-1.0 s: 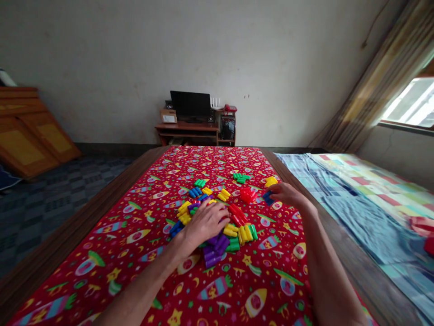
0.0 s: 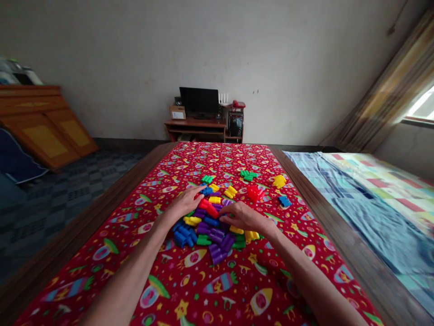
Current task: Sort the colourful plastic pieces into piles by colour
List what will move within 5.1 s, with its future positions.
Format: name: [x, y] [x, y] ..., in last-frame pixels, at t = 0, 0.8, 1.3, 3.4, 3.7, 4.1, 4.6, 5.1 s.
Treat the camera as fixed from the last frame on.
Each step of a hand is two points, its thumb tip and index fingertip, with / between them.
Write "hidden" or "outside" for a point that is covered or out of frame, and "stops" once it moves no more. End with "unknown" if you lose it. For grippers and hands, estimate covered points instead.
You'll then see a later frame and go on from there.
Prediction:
purple plastic piece: hidden [221, 192] [245, 192] [284, 201] stops
yellow plastic piece: [279, 181] [279, 181] [279, 181] [272, 174] stops
yellow plastic piece: [215, 199] [215, 199] [215, 199] [215, 199] [215, 199] [215, 199] [215, 199] [208, 193]
left hand: [202, 195]/[206, 190] [206, 196]/[208, 194] [205, 196]/[210, 193] [206, 195]/[208, 193] [206, 196]/[208, 193] [202, 198]/[209, 194] [201, 199]/[211, 197] [208, 197]/[209, 198]
right hand: [222, 219]/[219, 221] [231, 210]/[224, 209] [242, 194]/[239, 190] [271, 179]/[268, 175] unknown

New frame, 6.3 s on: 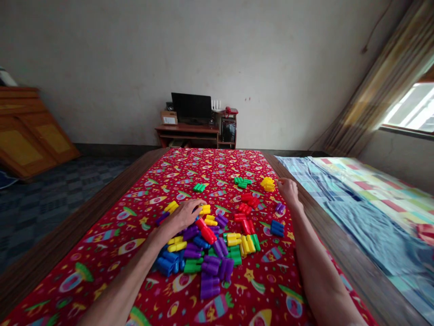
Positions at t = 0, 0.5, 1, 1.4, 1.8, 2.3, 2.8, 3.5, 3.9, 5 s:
yellow plastic piece: [204, 209] [212, 205] [282, 183] [268, 186] hidden hidden hidden hidden hidden hidden
yellow plastic piece: [211, 220] [211, 220] [211, 220] [210, 217] [214, 206] [270, 170] [268, 181] [268, 181] [268, 181] hidden
yellow plastic piece: [171, 207] [171, 207] [171, 207] [171, 207] [171, 207] [173, 207] [175, 207] [186, 199] [209, 207] [274, 183]
left hand: [201, 208]/[206, 206] [214, 200]/[211, 197] [210, 217]/[213, 217] [212, 222]/[213, 216] [216, 205]/[212, 198] [199, 196]/[202, 193] [180, 201]/[182, 196] [193, 199]/[192, 190] [213, 200]/[211, 189] [196, 194]/[200, 194]
right hand: [278, 183]/[276, 181] [216, 207]/[212, 204] [283, 184]/[282, 183] [277, 187]/[276, 193] [244, 184]/[241, 186] [272, 175]/[269, 176] [277, 184]/[274, 189] [231, 193]/[226, 194] [213, 211]/[206, 207] [281, 184]/[281, 189]

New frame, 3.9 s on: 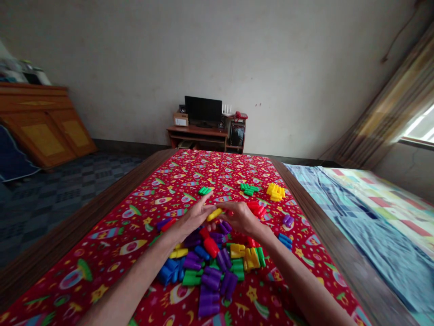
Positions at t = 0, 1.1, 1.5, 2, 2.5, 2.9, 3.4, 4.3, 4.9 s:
yellow plastic piece: [214, 215] [284, 193] [284, 193] [284, 193] [284, 193] [284, 193] [284, 193] [284, 193] hidden
green plastic piece: [205, 191] [205, 191] [205, 191] [207, 191] [216, 203] [243, 189] [247, 190] stops
blue plastic piece: [197, 221] [197, 221] [197, 221] [197, 221] [197, 221] [197, 221] [196, 220] [208, 210] [238, 191]
left hand: [219, 207]/[217, 194] [201, 198]/[205, 198] [193, 207]/[196, 203] [207, 195]/[209, 187] [221, 207]/[220, 198] [207, 206]/[210, 198] [191, 222]/[198, 213] [204, 212]/[207, 206] [201, 210]/[205, 206]
right hand: [217, 218]/[211, 213] [290, 194]/[289, 199] [281, 187]/[277, 190] [232, 207]/[230, 213] [222, 213]/[218, 208] [244, 193]/[242, 188] [256, 185]/[252, 184] [212, 217]/[205, 210] [236, 197]/[236, 196]

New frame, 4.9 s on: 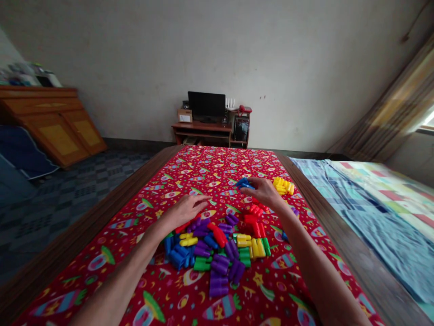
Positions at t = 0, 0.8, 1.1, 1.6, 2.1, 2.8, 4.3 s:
blue plastic piece: [243, 184] [285, 239] stops
purple plastic piece: [231, 219] [231, 219] [231, 219] [231, 219] [231, 219] [220, 222] [280, 210]
left hand: [208, 203]/[212, 199] [244, 244]/[247, 242] [241, 244]/[236, 248] [234, 244]/[236, 247] [218, 227]/[220, 230] [209, 217]/[214, 219] [193, 209]/[195, 203]
right hand: [241, 190]/[241, 189] [287, 237]/[288, 232] [264, 228]/[268, 232] [262, 214]/[263, 210] [246, 217]/[243, 220] [219, 233]/[215, 220] [294, 202]/[291, 203]

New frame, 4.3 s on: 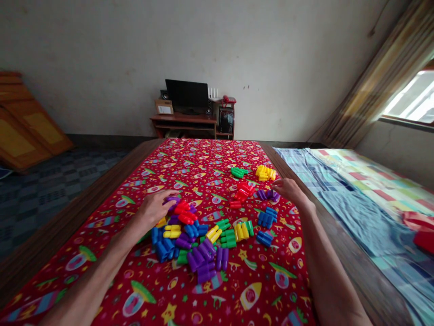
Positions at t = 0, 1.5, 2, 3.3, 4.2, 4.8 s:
purple plastic piece: [172, 200] [273, 190] [273, 194] stops
left hand: [178, 201]/[179, 195] [186, 205]/[188, 204] [182, 203]/[187, 205] [203, 211]/[211, 211] [203, 213]/[212, 214] [204, 213]/[211, 215]
right hand: [274, 187]/[272, 187] [272, 193]/[268, 192] [275, 185]/[273, 188] [265, 192]/[261, 191] [281, 197]/[280, 194] [269, 201]/[271, 197]

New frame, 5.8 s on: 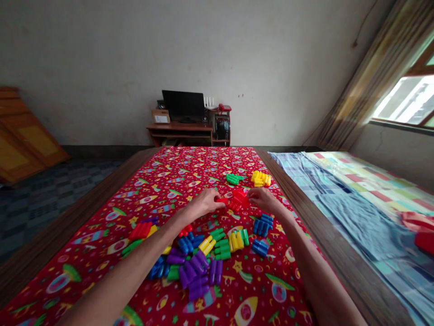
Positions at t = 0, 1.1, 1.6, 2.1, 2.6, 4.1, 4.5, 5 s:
purple plastic piece: hidden [281, 200] [276, 202] [269, 205] [269, 205] hidden hidden hidden
red plastic piece: [222, 201] [235, 200] [235, 200] hidden hidden hidden hidden hidden
red plastic piece: [182, 226] [182, 226] [182, 226] [183, 225] hidden [240, 199] stops
red plastic piece: [140, 231] hidden [155, 231] [165, 221] [175, 213] [179, 212] [178, 214] hidden
purple plastic piece: hidden hidden hidden hidden hidden [263, 188] [268, 200] [268, 200]
purple plastic piece: hidden hidden hidden hidden hidden [170, 223] [163, 210] [194, 212]
left hand: [224, 204]/[220, 205] [164, 216]/[167, 211] [153, 227]/[165, 217] [182, 238]/[186, 221] [183, 218]/[180, 200] [174, 225]/[177, 209] [172, 212]/[172, 200] [198, 222]/[196, 202]
right hand: [253, 200]/[248, 202] [278, 206]/[277, 204] [259, 201]/[259, 204] [195, 224]/[187, 217] [202, 209]/[196, 210] [267, 189]/[267, 188] [269, 184]/[268, 186] [201, 215]/[189, 210]

